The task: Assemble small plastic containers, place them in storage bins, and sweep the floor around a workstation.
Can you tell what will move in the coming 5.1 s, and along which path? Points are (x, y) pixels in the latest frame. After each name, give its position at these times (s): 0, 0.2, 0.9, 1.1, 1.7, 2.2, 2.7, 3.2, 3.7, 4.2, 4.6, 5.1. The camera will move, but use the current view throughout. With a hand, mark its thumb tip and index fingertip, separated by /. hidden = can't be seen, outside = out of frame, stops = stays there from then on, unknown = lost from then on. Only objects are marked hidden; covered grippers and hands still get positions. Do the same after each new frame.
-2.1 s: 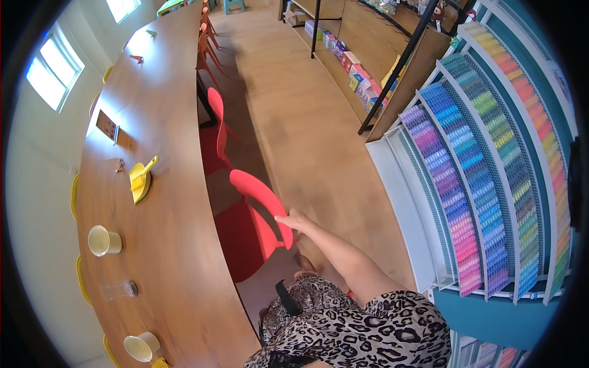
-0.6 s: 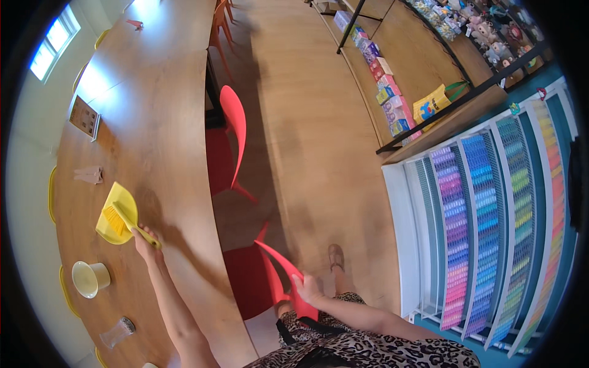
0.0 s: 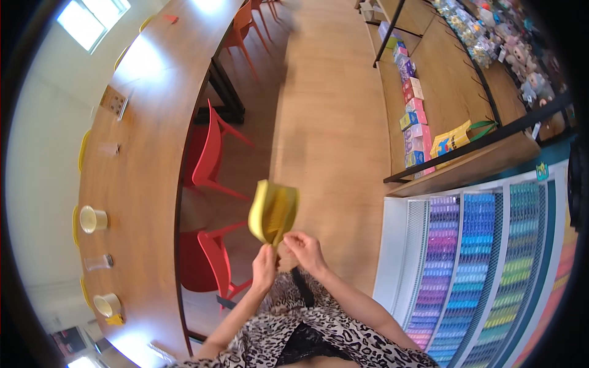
yellow plastic dustpan: (272, 211) (324, 195) (310, 75) (281, 81) (289, 103) (269, 106) (263, 109) stops
yellow hand brush: (279, 219) (286, 180) (309, 59) (289, 41) (292, 67) (261, 87) (249, 94) (251, 99) (250, 102) (254, 100) (256, 100) (249, 104)
left hand: (269, 245)/(276, 252) (305, 228)/(305, 226) (326, 111)/(333, 120) (301, 111)/(310, 113) (317, 110)/(317, 117) (291, 116)/(287, 122) (282, 118)/(279, 122) stops
right hand: (286, 239)/(285, 239) (312, 220)/(312, 218) (334, 102)/(334, 106) (317, 78)/(320, 81) (318, 76)/(314, 76) (277, 87)/(273, 87) (259, 86)/(253, 89) (262, 92)/(256, 96) (264, 99)/(256, 102) (268, 97)/(261, 99) (267, 94)/(260, 97) (263, 99)/(255, 103)

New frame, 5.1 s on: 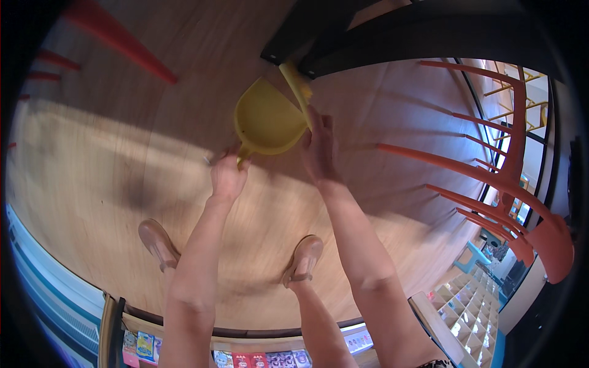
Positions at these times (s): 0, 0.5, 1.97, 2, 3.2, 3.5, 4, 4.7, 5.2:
yellow plastic dustpan: (268, 120) (267, 118) (251, 105) (253, 104) (261, 106) (254, 108) (258, 106) (248, 141) (217, 161)
yellow hand brush: (298, 91) (323, 115) (273, 111) (273, 116) (287, 88) (294, 124) (308, 119) (249, 154) (322, 140)
left hand: (245, 160)/(239, 145) (244, 160)/(238, 145) (235, 139)/(228, 126) (235, 138)/(229, 126) (233, 146)/(231, 129) (232, 146)/(228, 129) (230, 144)/(226, 127) (227, 188)/(220, 169) (205, 219)/(192, 200)
right hand: (312, 136)/(308, 108) (322, 153)/(321, 142) (284, 135)/(286, 117) (286, 150)/(288, 131) (316, 140)/(305, 109) (327, 170)/(316, 143) (330, 165)/(325, 141) (291, 199)/(286, 175) (327, 223)/(337, 192)

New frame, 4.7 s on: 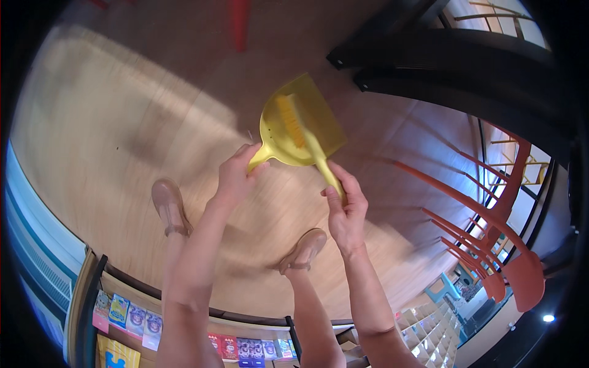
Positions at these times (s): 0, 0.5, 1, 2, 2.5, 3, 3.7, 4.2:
yellow plastic dustpan: (298, 126) (273, 135) (186, 139) (196, 60) (195, 64) (202, 54) (197, 52) (207, 22)
yellow hand brush: (306, 138) (382, 145) (295, 141) (311, 15) (245, 55) (307, 6) (247, 43) (286, 5)
left hand: (266, 163)/(263, 144) (241, 188)/(233, 166) (173, 202)/(163, 182) (176, 103)/(170, 92) (182, 97)/(177, 85) (183, 92)/(180, 81) (181, 87)/(178, 74) (186, 60)/(189, 49)
right hand: (333, 188)/(335, 165) (367, 212)/(382, 189) (289, 209)/(290, 207) (278, 52)/(284, 49) (235, 81)/(242, 86) (256, 88)/(261, 94) (242, 91)/(253, 81) (262, 29)/(268, 34)

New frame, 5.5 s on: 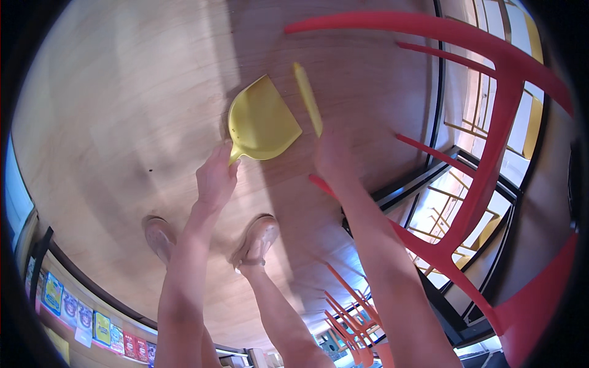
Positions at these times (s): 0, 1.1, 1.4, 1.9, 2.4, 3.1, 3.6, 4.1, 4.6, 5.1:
yellow plastic dustpan: (261, 122) (207, 182) (177, 157) (178, 144) (209, 95) (218, 78) (217, 69) (214, 44) (213, 45) (212, 39)
yellow hand brush: (308, 98) (278, 171) (231, 138) (229, 152) (278, 88) (265, 61) (282, 47) (258, 26) (301, 29) (257, 45)
left hand: (242, 160)/(237, 140) (187, 227)/(177, 212) (165, 203)/(156, 189) (162, 186)/(156, 171) (175, 141)/(171, 120) (185, 120)/(180, 101) (181, 114)/(177, 96) (184, 86)/(179, 71) (180, 88)/(175, 72) (183, 78)/(179, 63)
right hand: (328, 141)/(335, 133) (280, 220)/(285, 218) (252, 185)/(260, 178) (255, 200)/(262, 192) (282, 143)/(291, 143) (275, 114)/(285, 111) (292, 101)/(301, 97) (289, 59)/(295, 54) (287, 69)/(291, 77) (274, 102)/(280, 103)

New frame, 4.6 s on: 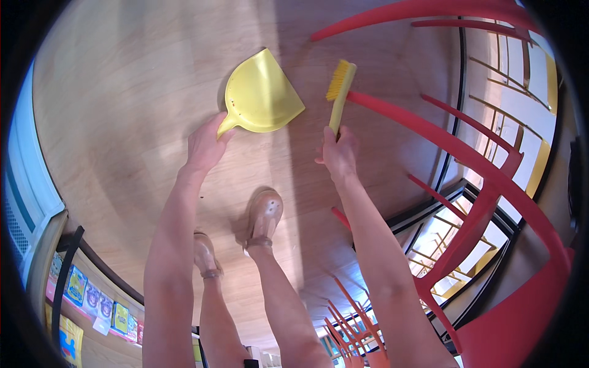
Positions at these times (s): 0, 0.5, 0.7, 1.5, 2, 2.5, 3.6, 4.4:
yellow plastic dustpan: (261, 94) (260, 87) (273, 90) (155, 40) (81, 33) (97, 76) (148, 108) (93, 104)
yellow hand brush: (340, 92) (305, 109) (341, 135) (311, 175) (224, 176) (216, 69) (187, 103) (96, 60)
left hand: (231, 130)/(225, 113) (234, 122)/(229, 105) (236, 131)/(230, 113) (120, 110)/(113, 92) (52, 96)/(52, 84) (69, 139)/(65, 123) (138, 154)/(133, 139) (102, 144)/(96, 141)
right hand: (326, 129)/(327, 134) (316, 165)/(320, 163) (334, 191)/(335, 191) (321, 230)/(323, 229) (242, 224)/(250, 216) (238, 107)/(245, 105) (202, 139)/(209, 131) (113, 63)/(117, 57)

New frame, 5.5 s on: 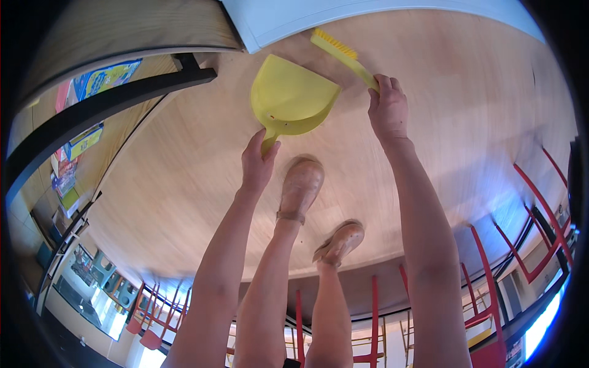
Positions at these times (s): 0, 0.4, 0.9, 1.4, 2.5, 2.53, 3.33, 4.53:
yellow plastic dustpan: (291, 97) (295, 95) (273, 100) (269, 97) (334, 162) (339, 162) (456, 245) (536, 292)
yellow hand brush: (343, 56) (327, 86) (307, 68) (276, 90) (367, 221) (372, 226) outside outside
red plastic chair: (488, 317) (488, 317) (488, 317) (488, 317) (488, 317) (488, 317) (488, 317) (432, 334)
left hand: (277, 142)/(267, 128) (282, 139)/(272, 126) (265, 146)/(255, 135) (262, 142)/(252, 130) (295, 181)/(295, 163) (301, 189)/(302, 170) (430, 277)/(443, 251) (548, 295)/(549, 285)
right hand: (372, 91)/(374, 80) (376, 114)/(373, 102) (345, 94)/(342, 83) (319, 106)/(315, 93) (370, 262)/(379, 254) (369, 271)/(380, 262) outside outside

